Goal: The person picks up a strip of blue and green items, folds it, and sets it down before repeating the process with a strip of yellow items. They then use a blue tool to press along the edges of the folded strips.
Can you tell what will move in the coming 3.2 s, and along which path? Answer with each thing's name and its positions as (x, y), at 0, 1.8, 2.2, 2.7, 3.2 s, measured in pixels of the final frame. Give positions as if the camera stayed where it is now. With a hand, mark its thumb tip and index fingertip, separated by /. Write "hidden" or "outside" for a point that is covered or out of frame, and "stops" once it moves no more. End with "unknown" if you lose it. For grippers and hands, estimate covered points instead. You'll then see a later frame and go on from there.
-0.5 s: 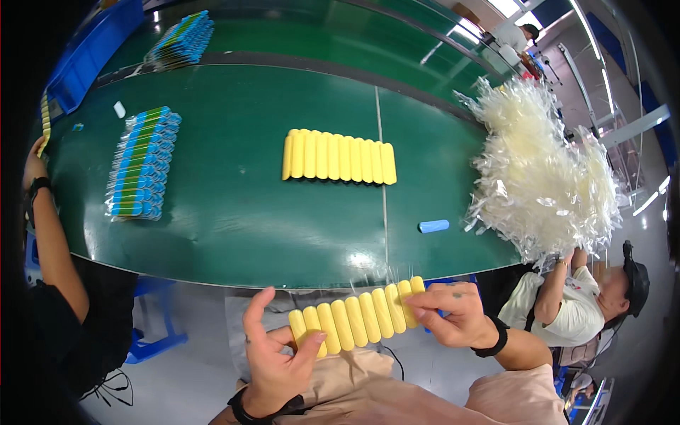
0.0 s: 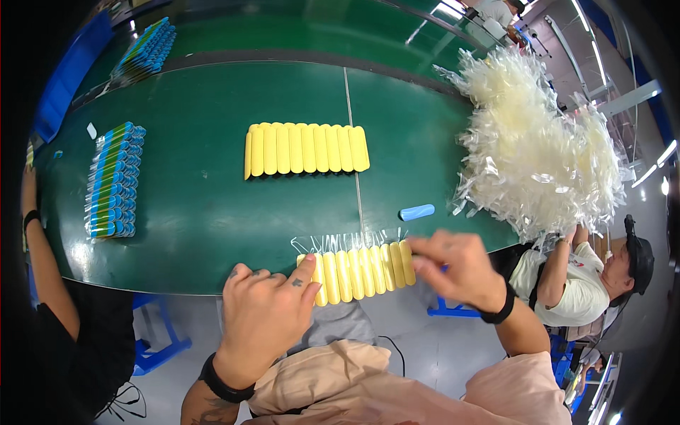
strip of wrapped sticks, yellow on one side and blue-green on the other: (356, 272) (321, 240) (321, 246) (325, 246) (334, 244)
left hand: (308, 284)/(302, 269) (313, 236)/(306, 236) (309, 240)/(302, 248) stops
right hand: (419, 256)/(411, 234) (323, 247)/(323, 238) (324, 258)/(339, 244) (344, 262)/(360, 238) (357, 251)/(387, 233)

